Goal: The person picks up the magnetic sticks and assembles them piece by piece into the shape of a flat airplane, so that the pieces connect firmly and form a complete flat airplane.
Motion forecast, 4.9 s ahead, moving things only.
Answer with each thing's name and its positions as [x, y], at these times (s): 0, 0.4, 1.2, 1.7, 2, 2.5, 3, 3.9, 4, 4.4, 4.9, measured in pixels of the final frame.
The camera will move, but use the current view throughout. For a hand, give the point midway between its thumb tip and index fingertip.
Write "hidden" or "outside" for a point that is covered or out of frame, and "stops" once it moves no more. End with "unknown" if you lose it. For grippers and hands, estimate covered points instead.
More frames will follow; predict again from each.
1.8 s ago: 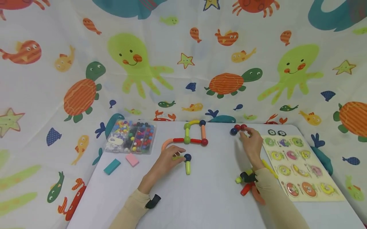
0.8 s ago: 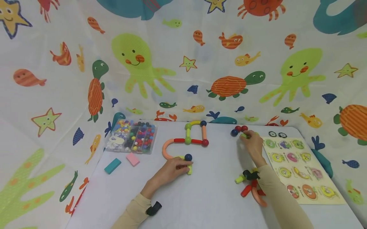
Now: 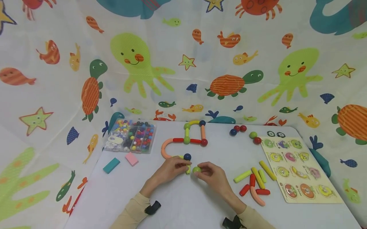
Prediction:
green magnetic ball: [196, 170] [191, 176] stops
curved peach magnetic stick: [256, 197] [256, 197] [256, 197] [256, 197] [256, 197] [255, 193] [255, 193] [256, 193] [258, 192] [256, 194] [249, 179]
left hand: [186, 168] [186, 167] [185, 167] [187, 169] [187, 170] [187, 173] [187, 175] stops
right hand: [193, 171] [187, 177] [187, 176] [243, 162] [261, 174] [252, 193] [252, 195] [252, 193] [253, 192] [250, 194] [245, 179]

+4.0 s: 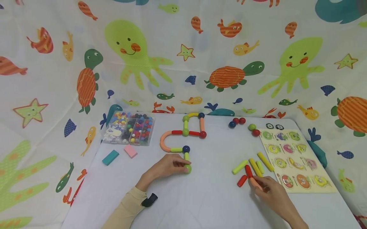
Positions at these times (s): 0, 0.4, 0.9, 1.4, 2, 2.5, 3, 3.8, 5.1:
curved peach magnetic stick: [255, 184] [253, 186] [247, 172] [207, 167] [197, 173] stops
dark blue magnetic ball: [232, 125] [232, 125] [232, 125] [232, 125] [232, 125] [232, 125] [232, 125] [233, 125] [214, 163]
left hand: [185, 169] [185, 169] [185, 169] [185, 169] [185, 169] [185, 169] [192, 167] [200, 175] [200, 175]
right hand: [251, 184] [247, 186] [243, 172] [204, 168] [193, 175] [193, 175] [216, 146] [231, 125] [211, 163]

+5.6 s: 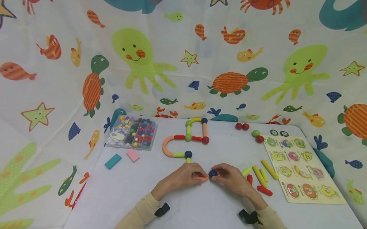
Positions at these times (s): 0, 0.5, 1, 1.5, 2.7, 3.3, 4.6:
long yellow magnetic stick: [270, 169] [270, 169] [270, 169] [270, 169] [269, 166] [228, 151] [210, 160]
left hand: [202, 181] [201, 182] [201, 182] [202, 181] [203, 172] [206, 174] [205, 179]
right hand: [209, 175] [208, 174] [207, 174] [209, 171] [266, 167] [225, 149] [207, 158]

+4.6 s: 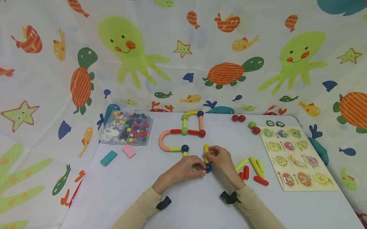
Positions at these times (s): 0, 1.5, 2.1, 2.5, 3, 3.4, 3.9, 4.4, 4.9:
red magnetic ball: [256, 130] [255, 131] [255, 131] [253, 125] [221, 130] [208, 139] [207, 142] stops
left hand: [202, 173] [200, 159] [205, 157] [205, 157] [206, 159] [206, 159] [206, 159] [207, 159] [197, 151]
right hand: [204, 152] [257, 127] [254, 130] [250, 125] [218, 130] [206, 138] [204, 141] [204, 142] [209, 138]

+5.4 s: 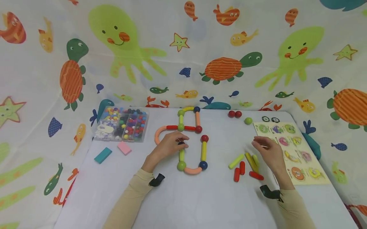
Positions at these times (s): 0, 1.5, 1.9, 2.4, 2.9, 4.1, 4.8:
long yellow magnetic stick: [204, 151] [204, 151] [204, 151] [204, 151] [204, 151] [200, 162] [200, 161]
red magnetic ball: [205, 138] hidden hidden hidden [204, 140] [200, 146] [200, 146]
short lime green magnetic stick: [256, 160] [199, 140] [190, 146] stops
right hand: [251, 140] [196, 143] [187, 148] [190, 142] [200, 137] [195, 145] [217, 136]

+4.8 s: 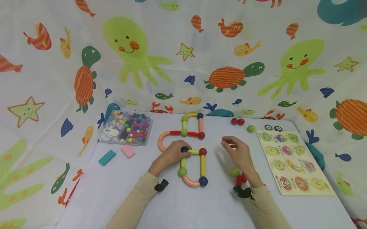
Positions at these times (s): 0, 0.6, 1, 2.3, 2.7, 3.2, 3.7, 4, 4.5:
long yellow magnetic stick: [253, 171] [253, 171] [253, 170] [215, 140] stops
long lime green magnetic stick: [236, 171] [236, 171] [236, 171] [236, 171] [236, 171] [236, 171] [236, 171] [239, 166] [237, 164]
right hand: [220, 141] [252, 162] [251, 172] [212, 140] [210, 140] [220, 138] [236, 157] [235, 168] [232, 168]

